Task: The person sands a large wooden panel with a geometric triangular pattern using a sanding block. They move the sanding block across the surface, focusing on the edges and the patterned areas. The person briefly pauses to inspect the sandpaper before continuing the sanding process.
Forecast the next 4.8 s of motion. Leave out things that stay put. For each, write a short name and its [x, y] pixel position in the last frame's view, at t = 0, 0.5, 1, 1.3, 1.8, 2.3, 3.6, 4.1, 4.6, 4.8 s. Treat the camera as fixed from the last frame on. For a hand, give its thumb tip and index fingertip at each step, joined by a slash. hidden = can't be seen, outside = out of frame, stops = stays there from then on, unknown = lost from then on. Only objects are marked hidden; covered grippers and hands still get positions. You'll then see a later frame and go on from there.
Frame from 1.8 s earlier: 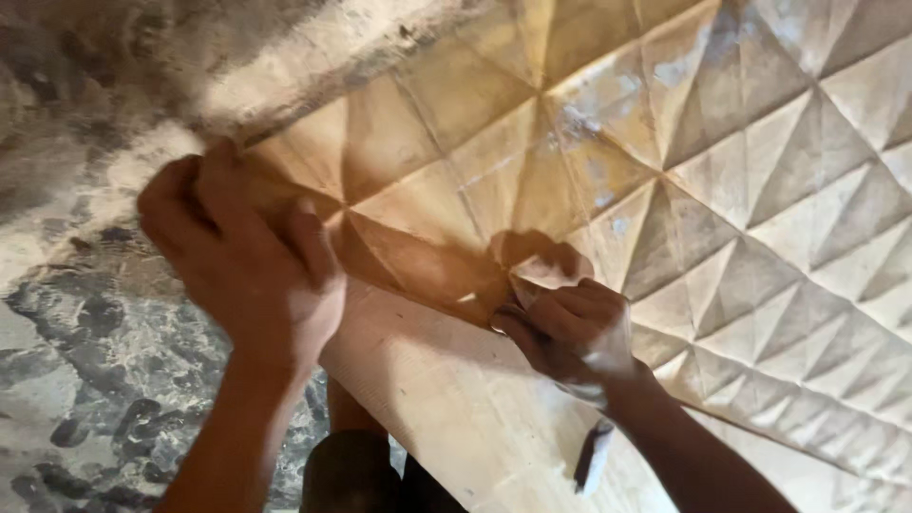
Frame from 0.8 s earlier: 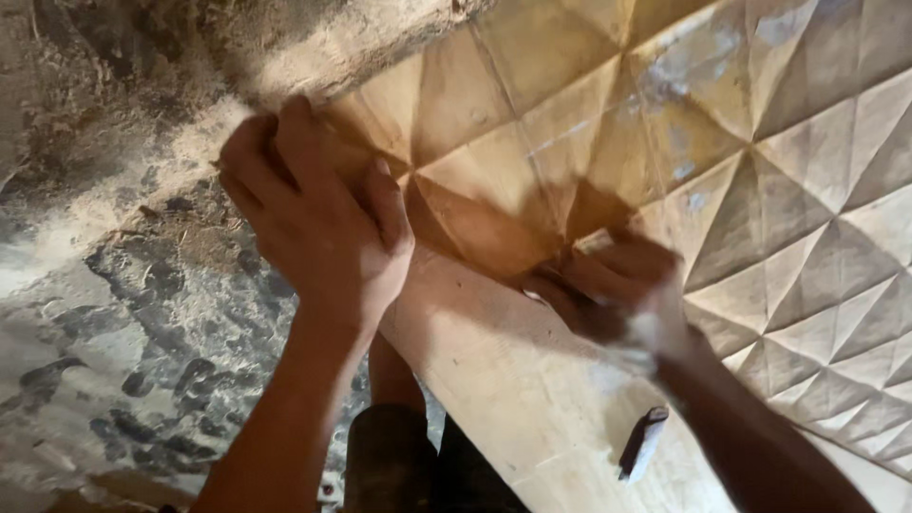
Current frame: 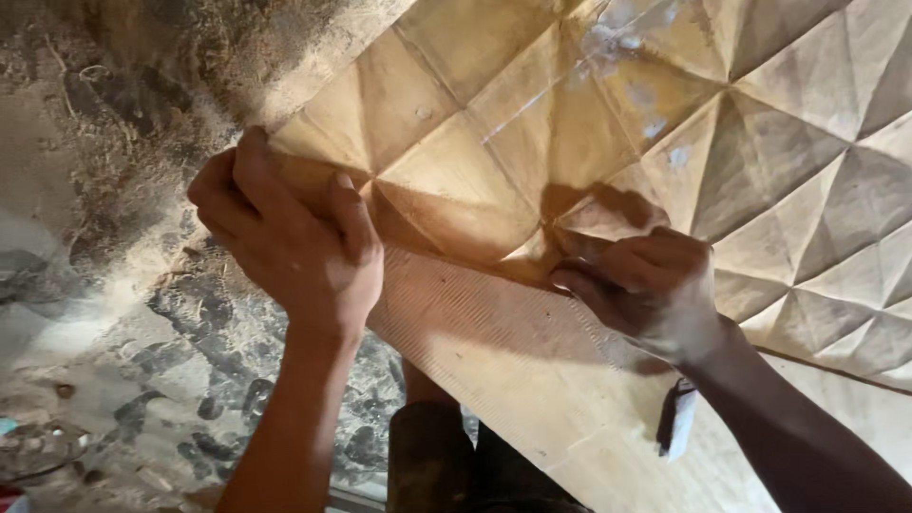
flat folded reddish-brown sandpaper: [573, 252] [557, 243] [564, 249] [585, 262] [577, 260] [672, 273] [680, 223] [651, 262] [648, 264] [609, 232]
left hand: [330, 188]/[259, 146] [319, 190]/[312, 196] [321, 195]/[287, 179] [333, 205]/[263, 151] [326, 191]/[265, 148] [458, 267]/[427, 205] [375, 183]/[348, 132] unknown
right hand: [539, 276]/[556, 245] [546, 270]/[547, 241] [566, 269]/[570, 251] [571, 282]/[576, 257] [562, 279]/[582, 264] [654, 253]/[657, 251] [662, 241]/[699, 183] [631, 256]/[642, 254] [614, 257]/[634, 227] [592, 244]/[611, 242]

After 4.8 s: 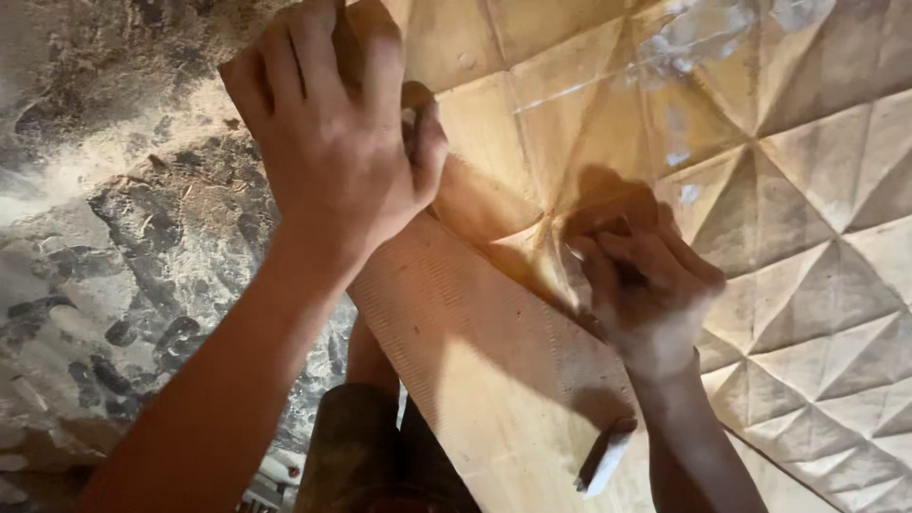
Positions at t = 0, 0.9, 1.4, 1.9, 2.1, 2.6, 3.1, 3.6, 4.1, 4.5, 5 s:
flat folded reddish-brown sandpaper: [610, 238] [599, 258] [626, 280] [614, 273] [625, 303] [605, 245] [637, 291] [623, 250] [625, 422] [430, 397] [199, 355]
left hand: [397, 110]/[368, 15] [412, 93]/[376, 18] [423, 95]/[392, 17] [426, 99]/[387, 21] [427, 101]/[387, 22] [413, 97]/[379, 24] [417, 98]/[386, 21] [482, 114]/[431, 24] [503, 333]/[561, 284] [575, 326]/[647, 314] [445, 211]/[541, 235]
right hand: [589, 246]/[609, 248] [572, 246]/[591, 246] [596, 273]/[621, 272] [594, 279]/[614, 278] [602, 292]/[620, 286] [584, 261]/[604, 257] [603, 273]/[624, 272] [607, 254]/[627, 257] [616, 423]/[601, 431] [430, 399]/[432, 403] [210, 351]/[209, 350]

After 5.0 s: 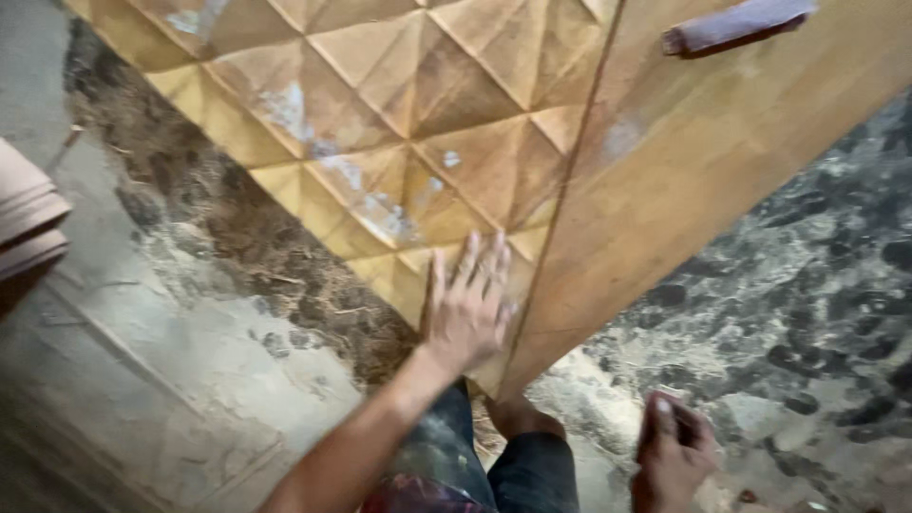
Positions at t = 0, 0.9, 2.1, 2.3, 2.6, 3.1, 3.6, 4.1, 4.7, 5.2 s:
flat folded reddish-brown sandpaper: [664, 403] [533, 174] [529, 141] [525, 142] [519, 151] [507, 167] [503, 152] [482, 183] [494, 198] [515, 144]
left hand: [511, 307]/[504, 249] [441, 141]/[455, 71] [439, 134]/[454, 65] [437, 137]/[453, 67] [437, 137]/[451, 65] [435, 133]/[448, 66] [435, 135]/[449, 69] [437, 127]/[450, 63] [430, 127]/[446, 64] [429, 131]/[444, 70]
right hand: [659, 398]/[662, 396] [530, 162]/[531, 178] [502, 152]/[533, 127] [491, 159]/[528, 124] [483, 178]/[516, 146] [462, 188]/[507, 158] [431, 192]/[494, 161] [428, 193]/[491, 163] [444, 212]/[504, 173] [447, 190]/[508, 152]

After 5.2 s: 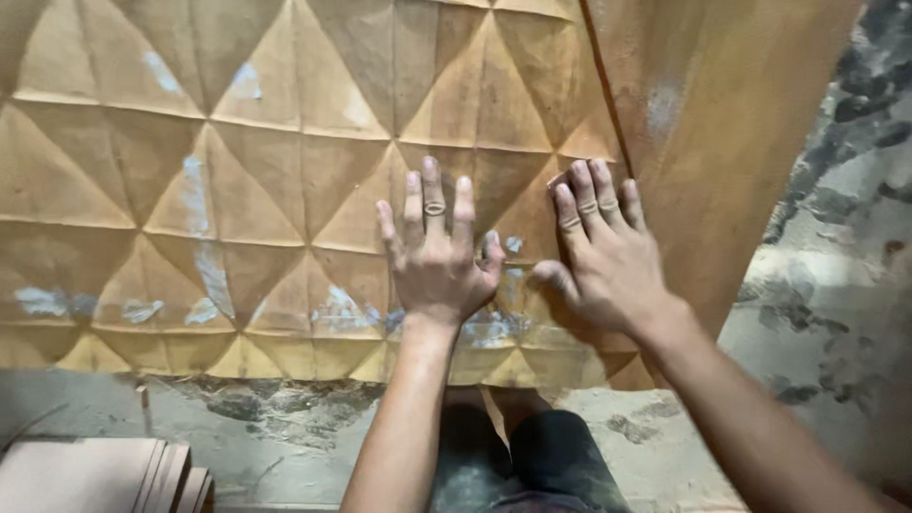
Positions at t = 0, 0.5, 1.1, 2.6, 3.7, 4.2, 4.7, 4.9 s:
flat folded reddish-brown sandpaper: [576, 192] [572, 244] [567, 205] [568, 248] [580, 260] [608, 285] [570, 257] [570, 264]
right hand: [547, 279]/[573, 203] [515, 300]/[568, 231] [504, 273]/[562, 211] [506, 270]/[565, 212] [589, 265]/[608, 233] [595, 287]/[641, 268] [547, 281]/[557, 241] [554, 294]/[563, 251]

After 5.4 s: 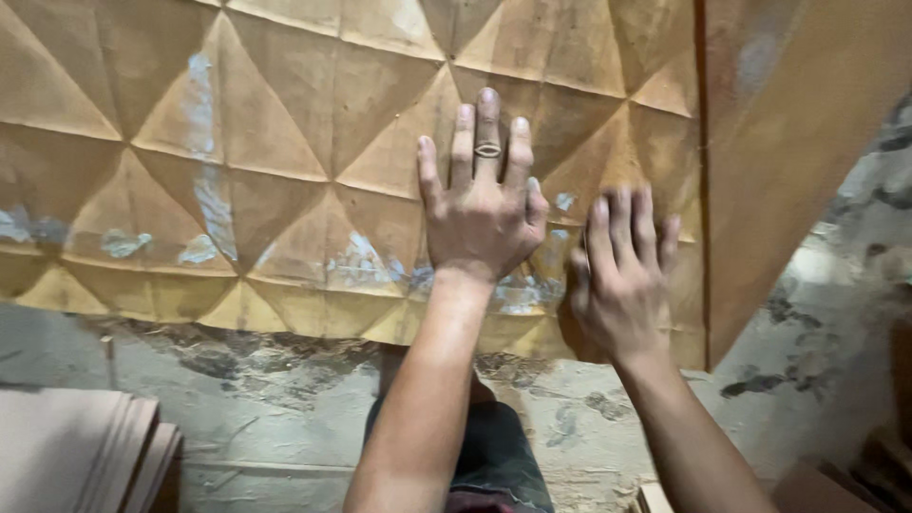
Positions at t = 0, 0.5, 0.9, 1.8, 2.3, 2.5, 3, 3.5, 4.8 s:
flat folded reddish-brown sandpaper: [613, 217] [636, 164] [618, 220] [644, 153] [615, 227] [645, 146] [625, 222] [656, 164] [655, 173]
right hand: [578, 244]/[602, 195] [588, 230]/[608, 179] [588, 247]/[606, 193] [599, 207]/[624, 152] [589, 243]/[611, 187] [608, 207]/[628, 156] [604, 236]/[619, 185] [623, 210]/[641, 161] [629, 199]/[657, 149]

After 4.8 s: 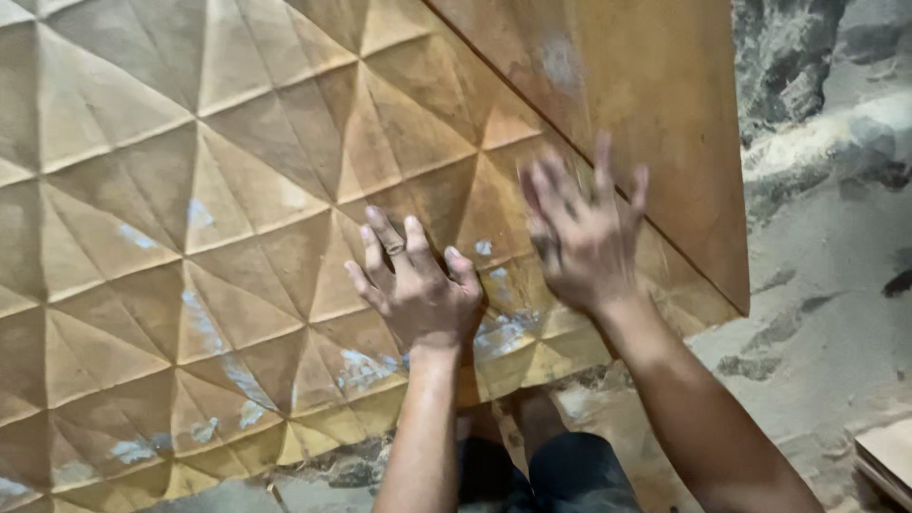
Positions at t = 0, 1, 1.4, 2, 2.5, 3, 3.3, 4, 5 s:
flat folded reddish-brown sandpaper: [544, 185] [539, 176] [533, 156] [540, 172] [540, 242] [527, 202] [530, 200] hidden [538, 250]
right hand: [534, 217]/[536, 165] [544, 214]/[538, 169] [531, 212]/[535, 158] [533, 218]/[536, 162] [536, 259]/[525, 208] [523, 252]/[516, 196] [518, 216]/[513, 171] [532, 203]/[525, 173] [524, 273]/[523, 218]

